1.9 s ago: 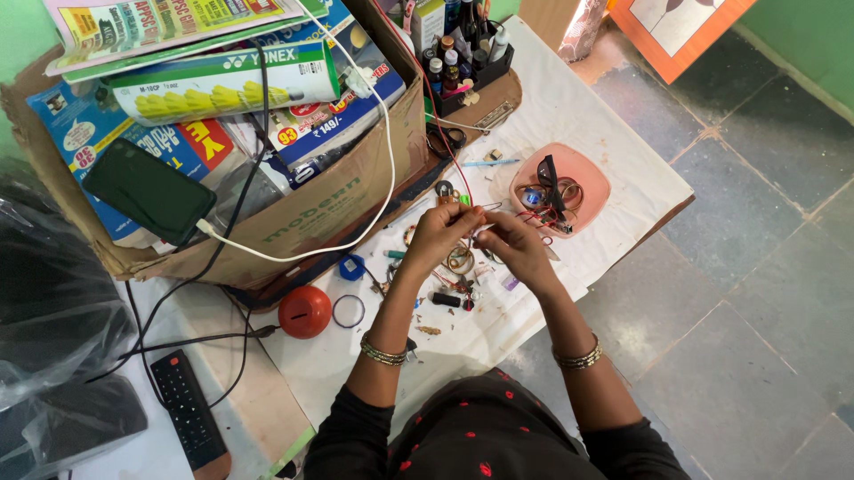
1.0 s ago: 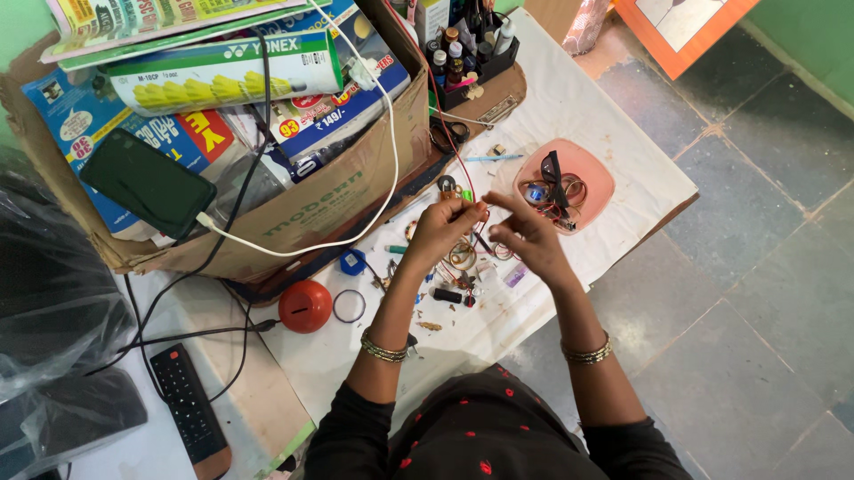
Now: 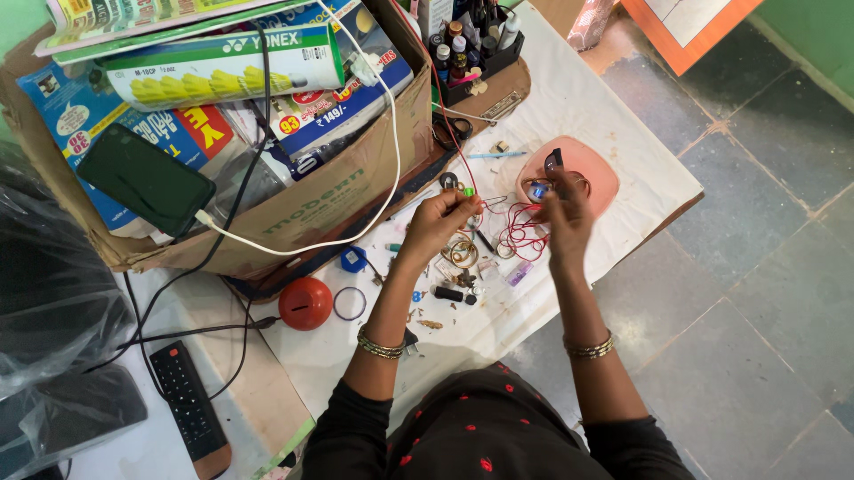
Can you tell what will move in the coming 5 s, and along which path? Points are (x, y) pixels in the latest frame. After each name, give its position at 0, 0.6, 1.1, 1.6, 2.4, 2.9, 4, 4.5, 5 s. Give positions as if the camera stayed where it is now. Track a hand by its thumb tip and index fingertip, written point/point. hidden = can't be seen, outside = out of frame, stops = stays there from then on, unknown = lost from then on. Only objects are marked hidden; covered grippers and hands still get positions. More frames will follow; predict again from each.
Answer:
red string: (518, 227) (517, 215) (506, 226) (479, 213) (477, 220) (505, 220) (489, 219) (503, 224) (479, 205)
left hand: (476, 202)/(479, 212) (467, 196)/(474, 211) (471, 196)/(476, 208) (464, 195)/(477, 191) (459, 189)/(467, 177) (489, 221)/(496, 206) (479, 212)/(490, 200) (488, 222)/(507, 220) (472, 198)/(483, 176)
right hand: (549, 193)/(556, 170) (570, 183)/(555, 194) (529, 199)/(525, 179) (485, 225)/(477, 225) (472, 263)/(467, 262) (515, 202)/(510, 205) (494, 230)/(495, 235) (512, 209)/(508, 214) (483, 244)/(483, 243)

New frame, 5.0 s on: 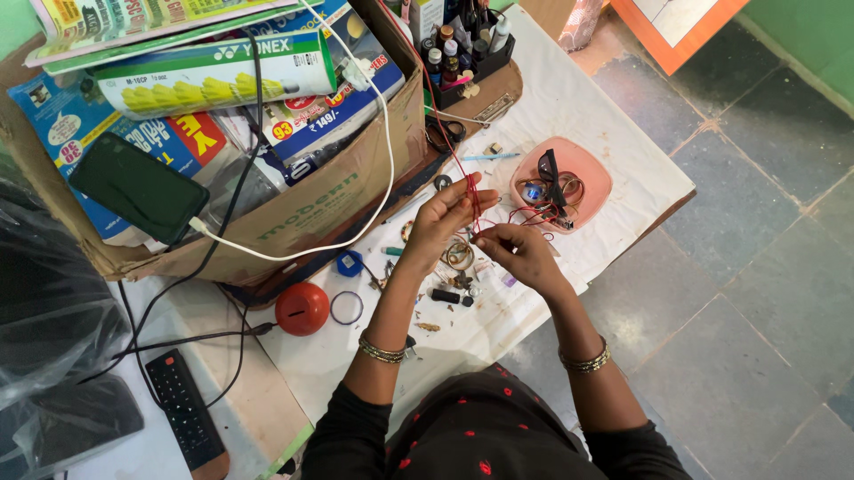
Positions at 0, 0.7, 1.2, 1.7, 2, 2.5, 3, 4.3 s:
red string: (475, 205) (505, 225) (475, 197) (494, 221) (497, 227) (502, 201) (546, 220) (540, 123)
left hand: (468, 199)/(479, 176) (494, 224)/(511, 214) (469, 193)/(480, 172) (485, 223)/(500, 215) (486, 226)/(509, 216) (497, 202)/(511, 182) (538, 217)/(555, 212) (540, 126)/(553, 102)
right hand: (480, 245)/(480, 243) (516, 193)/(516, 195) (476, 253)/(477, 252) (508, 203)/(510, 200) (511, 207)/(510, 207) (507, 242)/(509, 244) (559, 190)/(557, 191) (540, 178)/(530, 177)

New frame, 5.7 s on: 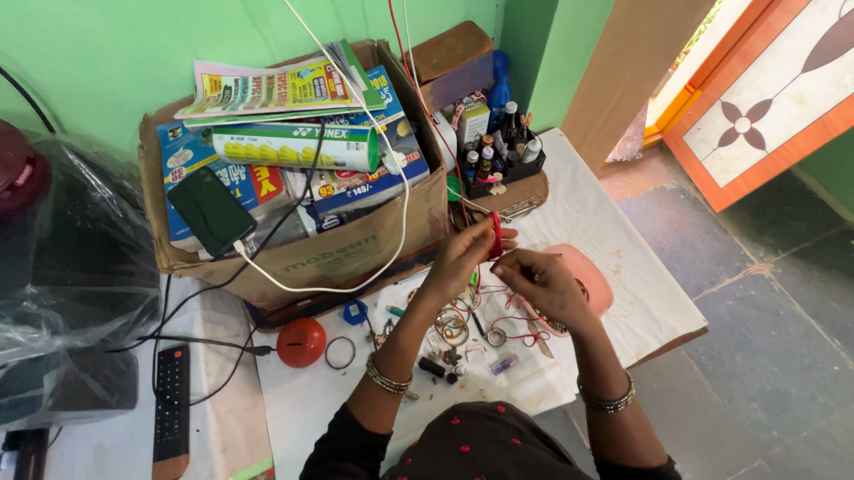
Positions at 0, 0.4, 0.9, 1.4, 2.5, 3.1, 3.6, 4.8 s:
red string: (496, 236) (495, 262) (491, 244) (489, 236) (479, 231) (485, 246) (497, 254) (517, 255)
left hand: (489, 231)/(505, 222) (491, 252)/(508, 249) (483, 235)/(502, 224) (479, 228)/(502, 225) (472, 224)/(485, 210) (499, 268)/(489, 224) (504, 279)/(501, 231) (524, 276)/(522, 235)
right hand: (498, 272)/(498, 271) (504, 237)/(506, 233) (499, 249)/(493, 252) (503, 263)/(502, 264) (489, 269)/(488, 267) (496, 295)/(498, 292) (513, 300)/(513, 299) (531, 284)/(541, 279)

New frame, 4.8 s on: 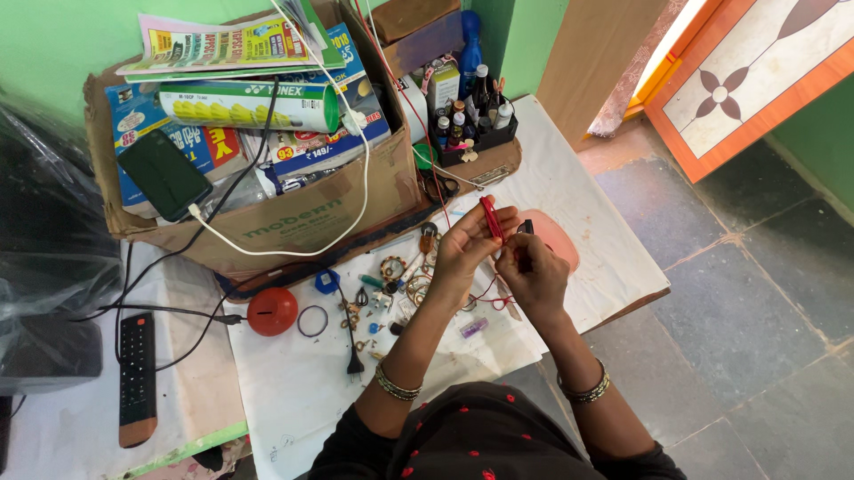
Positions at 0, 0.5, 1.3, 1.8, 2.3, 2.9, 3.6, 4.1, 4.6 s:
red string: (491, 219) (486, 213) (491, 216) (500, 226) (491, 218) (499, 226) (473, 200) (500, 231) (490, 213)
left hand: (496, 240)/(497, 198) (490, 225)/(491, 196) (490, 223)/(496, 196) (495, 234)/(499, 220) (480, 217)/(497, 203) (497, 232)/(498, 230) (472, 211)/(479, 189) (501, 240)/(502, 231) (488, 223)/(500, 213)
right hand: (504, 249)/(514, 244) (512, 245)/(514, 240) (499, 252)/(497, 249) (514, 241)/(510, 243) (505, 240)/(508, 237) (512, 224)/(514, 223) (473, 267)/(471, 259) (512, 225)/(513, 221) (491, 252)/(491, 245)

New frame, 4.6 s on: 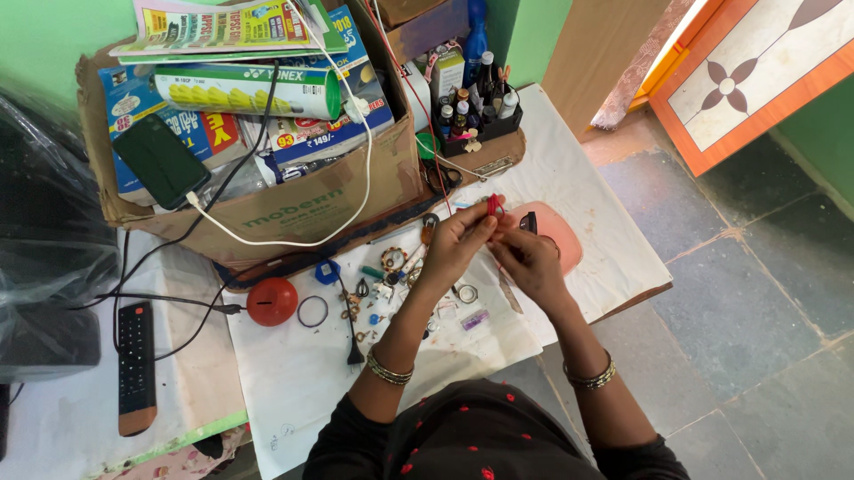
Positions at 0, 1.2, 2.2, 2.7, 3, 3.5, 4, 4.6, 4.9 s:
red string: (494, 208) (492, 211) (505, 217) (514, 231) (526, 257) (526, 251) (503, 218) stops
left hand: (491, 219)/(504, 209) (497, 225)/(503, 203) (504, 230)/(509, 217) (509, 245)/(519, 233) (519, 267)/(528, 261) (518, 265)/(530, 257) (502, 230)/(515, 220) (504, 229)/(505, 207) (506, 233)/(506, 210)
right hand: (494, 248)/(494, 241) (493, 247)/(493, 243) (516, 228)/(521, 228) (536, 217)/(520, 213) (523, 227)/(513, 243) (544, 210)/(535, 216) (546, 209)/(541, 202) (508, 226)/(518, 223) (515, 222)/(518, 222)

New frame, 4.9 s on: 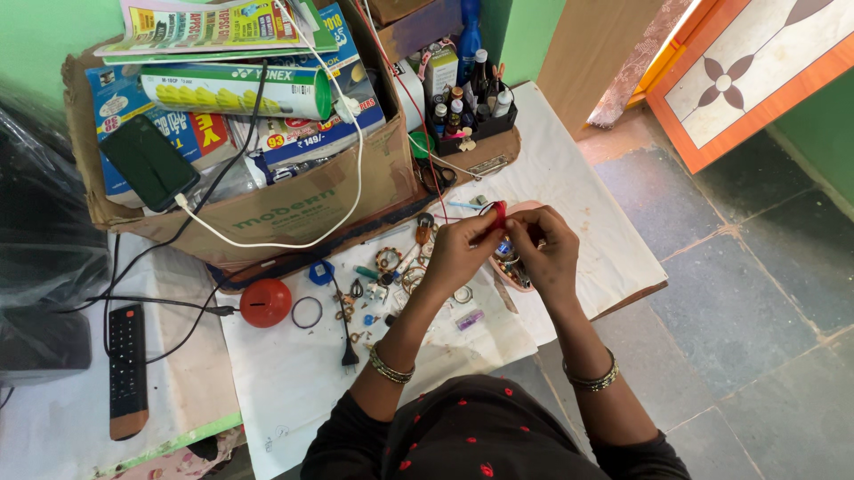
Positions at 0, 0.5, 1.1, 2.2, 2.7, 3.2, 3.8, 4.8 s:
red string: (500, 213) (480, 206) (478, 199) (486, 208) (518, 239) (516, 239) (500, 237) (506, 234)
left hand: (501, 232)/(501, 209) (489, 217)/(487, 194) (479, 209)/(485, 191) (488, 220)/(493, 207) (515, 247)/(516, 246) (508, 240)/(514, 256) (491, 231)/(500, 247) (487, 221)/(486, 247)
right hand: (510, 222)/(513, 222) (508, 245)/(504, 245) (490, 256)/(491, 260) (509, 252)/(505, 254) (535, 221)/(529, 222) (519, 230)/(517, 229) (504, 250)/(499, 232) (527, 229)/(517, 228)

